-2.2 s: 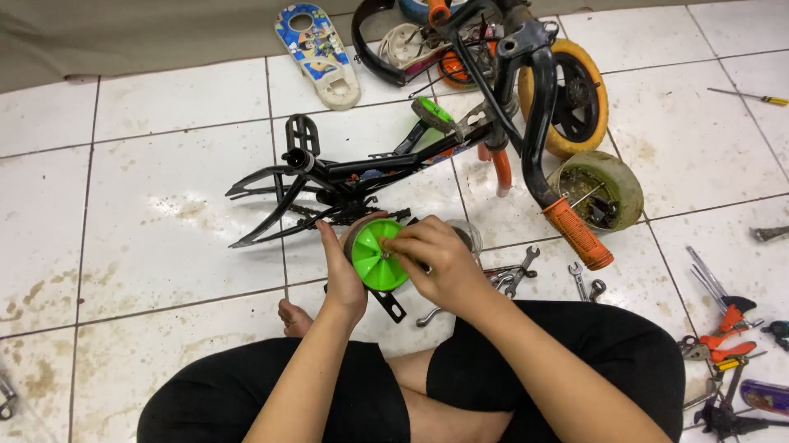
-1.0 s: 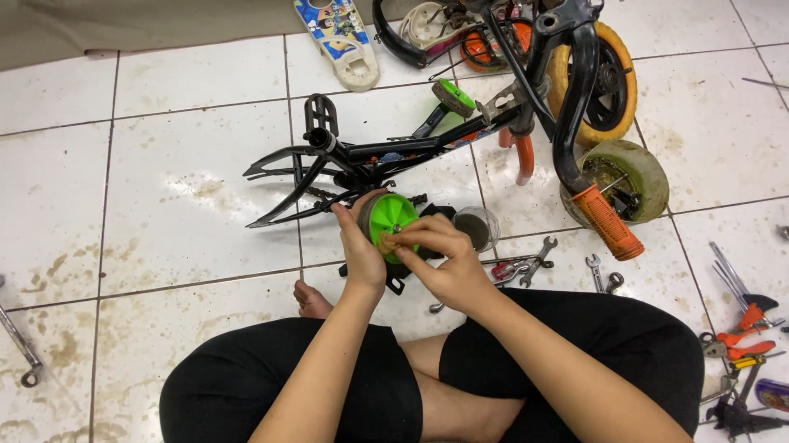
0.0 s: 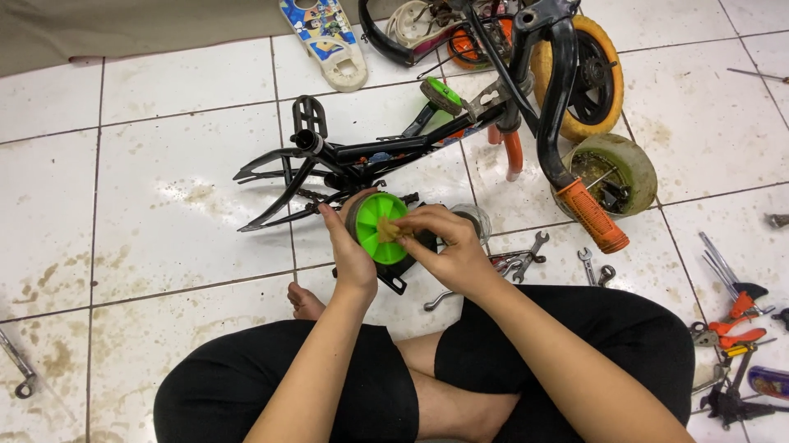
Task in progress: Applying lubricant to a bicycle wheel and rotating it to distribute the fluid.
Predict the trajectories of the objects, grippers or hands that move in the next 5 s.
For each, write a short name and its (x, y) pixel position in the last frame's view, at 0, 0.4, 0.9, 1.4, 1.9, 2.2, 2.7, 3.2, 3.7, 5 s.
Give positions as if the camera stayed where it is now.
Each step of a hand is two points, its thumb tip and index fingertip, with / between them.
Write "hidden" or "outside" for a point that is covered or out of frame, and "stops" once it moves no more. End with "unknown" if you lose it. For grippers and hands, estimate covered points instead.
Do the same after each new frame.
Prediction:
small yellow sponge piece: (387, 230) (389, 227) (385, 242) (384, 228) (384, 243) (388, 240) (403, 211) (394, 235) (404, 218) (387, 230)
left hand: (320, 208)/(373, 186) (324, 206)/(377, 187) (328, 206)/(370, 190) (334, 207)/(379, 191) (316, 209)/(363, 189) (314, 208)/(364, 188) (332, 210)/(380, 188) (329, 212)/(372, 189) (333, 211)/(377, 190) (339, 204)/(400, 190)
right hand: (402, 240)/(394, 226) (399, 241)/(393, 229) (397, 252)/(393, 244) (395, 238)/(387, 227) (396, 248)/(385, 240) (393, 251)/(388, 244) (412, 212)/(410, 208) (397, 244)/(396, 239) (410, 215)/(409, 213) (396, 236)/(390, 231)

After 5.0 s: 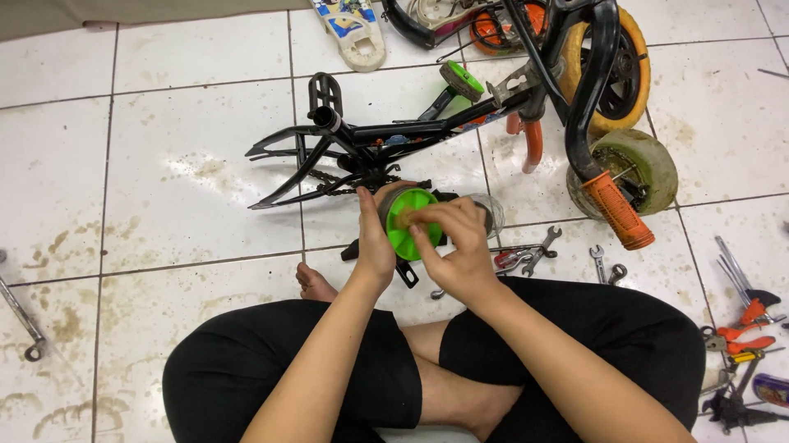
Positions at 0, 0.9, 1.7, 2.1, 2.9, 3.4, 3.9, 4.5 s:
green training wheel with black bracket: (412, 224) (416, 238) (418, 235) (426, 235) (405, 227) (424, 246) (418, 237) (421, 245)
small yellow sponge piece: (403, 219) (405, 226) (424, 211) (402, 226) (452, 205) (425, 212) (425, 216) (417, 219)
left hand: (356, 190)/(417, 180) (365, 184)/(427, 195) (363, 186)/(428, 196) (366, 192)/(434, 200) (327, 182)/(409, 187) (364, 185)/(432, 208) (374, 183)/(427, 202) (364, 183)/(427, 222)
right hand: (412, 225)/(407, 219) (413, 225)/(410, 227) (433, 214)/(426, 209) (409, 236)/(402, 228) (463, 206)/(459, 203) (436, 221)/(422, 220) (436, 224)/(425, 215) (433, 217)/(418, 212)

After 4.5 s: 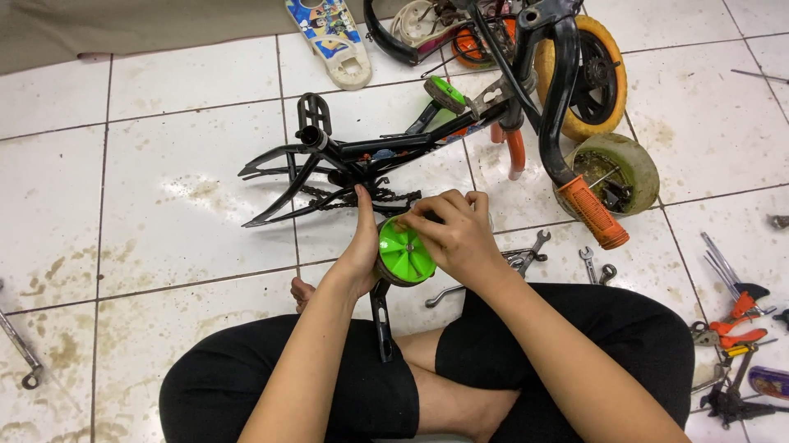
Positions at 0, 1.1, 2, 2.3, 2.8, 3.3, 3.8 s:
green training wheel with black bracket: (408, 250) (407, 252) (409, 255) (406, 255) (409, 252) (403, 247) (394, 234)
left hand: (348, 191)/(414, 227) (356, 188)/(379, 215) (361, 189)/(387, 210) (358, 190)/(387, 216) (362, 193)/(397, 216) (352, 194)/(409, 211) (335, 198)/(396, 192)
right hand: (416, 222)/(401, 218) (404, 237)/(393, 231) (408, 235)/(398, 231) (404, 241)/(394, 234) (407, 234)/(401, 228) (421, 222)/(415, 219) (420, 233)/(414, 226)

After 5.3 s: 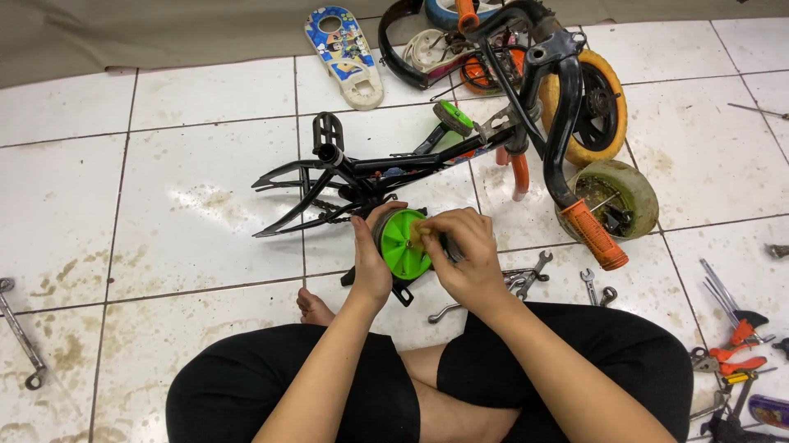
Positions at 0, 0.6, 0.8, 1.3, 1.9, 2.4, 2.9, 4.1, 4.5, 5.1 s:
green training wheel with black bracket: (406, 244) (400, 239) (400, 241) (399, 239) (405, 241) (381, 218) (412, 238) (384, 225) (394, 232) (408, 242)
small yellow sponge piece: (418, 234) (414, 250) (413, 244) (418, 228) (429, 217) (437, 215) (465, 193) (428, 224) (419, 221) (411, 232)
left hand: (348, 217)/(407, 207) (341, 214)/(402, 202) (342, 214)/(401, 203) (333, 212)/(399, 198) (345, 210)/(407, 202) (388, 222)/(381, 190) (428, 254)/(426, 221) (350, 209)/(382, 177) (366, 215)/(399, 187) (385, 224)/(415, 200)
right hand: (423, 234)/(418, 228) (416, 248)/(413, 245) (416, 245)/(413, 240) (427, 233)/(422, 227) (436, 220)/(432, 212) (442, 218)/(440, 209) (470, 197)/(467, 187) (433, 226)/(428, 215) (424, 226)/(417, 218) (418, 239)/(413, 232)

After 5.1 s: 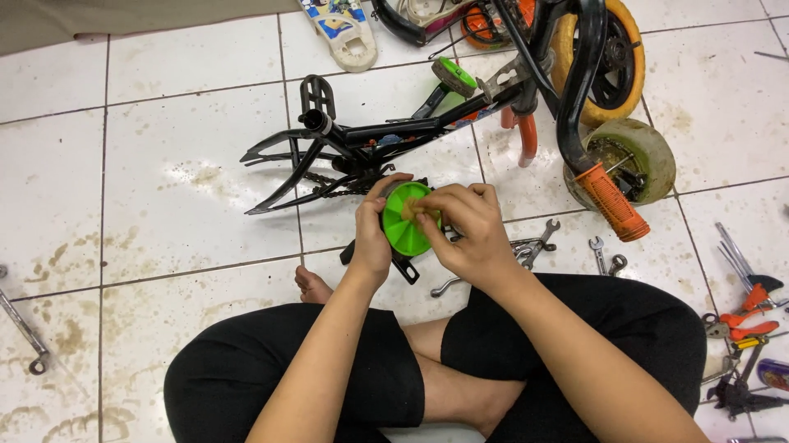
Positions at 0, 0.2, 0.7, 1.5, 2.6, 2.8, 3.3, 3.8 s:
green training wheel with black bracket: (409, 219) (405, 215) (408, 216) (402, 214) (394, 212) (366, 198) (344, 188) (342, 185)
small yellow sponge piece: (412, 209) (391, 234) (409, 204) (405, 238) (434, 202) (477, 192) (478, 214) (478, 214)
black cloth rag: (423, 235) (423, 235) (423, 235) (423, 235) (423, 235) (423, 235) (408, 227) (406, 236)
left hand: (384, 200)/(415, 175) (377, 202)/(403, 173) (380, 199)/(407, 174) (373, 197)/(398, 173) (362, 195)/(390, 169) (326, 189)/(348, 158) (293, 179)/(316, 143) (294, 178)/(313, 143)
right hand: (420, 216)/(414, 209) (396, 241)/(394, 231) (422, 205)/(418, 199) (406, 239)/(405, 233) (436, 210)/(431, 197) (483, 197)/(482, 186) (421, 241)/(406, 228) (422, 259)/(407, 232)

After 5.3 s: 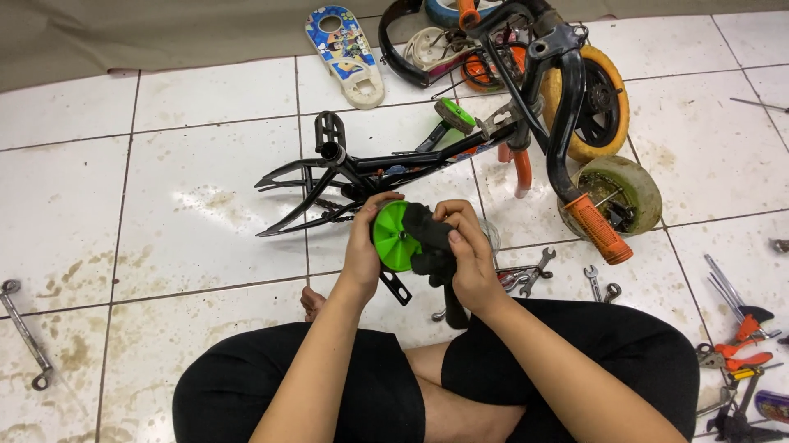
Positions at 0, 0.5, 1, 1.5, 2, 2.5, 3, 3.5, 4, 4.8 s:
green training wheel with black bracket: (398, 235) (386, 222) (410, 242) (390, 229) (371, 213) (387, 219) (375, 227) (342, 209) (377, 233) (383, 239)
black cloth rag: (432, 249) (401, 239) (431, 233) (437, 271) (399, 261) (392, 251) (455, 223) (428, 239) (437, 226) (408, 234)
left hand: (375, 209)/(403, 198) (354, 204)/(383, 195) (385, 208)/(415, 202) (352, 200)/(385, 194) (318, 188)/(359, 181) (337, 194)/(381, 187) (323, 189)/(370, 187) (266, 186)/(331, 166) (328, 191)/(389, 187) (359, 189)/(393, 210)
right hand: (455, 228)/(439, 243) (403, 252)/(393, 236) (414, 234)/(422, 216) (443, 242)/(428, 235) (422, 258)/(405, 264) (413, 243)/(396, 231) (468, 209)/(473, 188) (458, 240)/(440, 232) (446, 223)/(471, 263) (406, 275)/(382, 253)

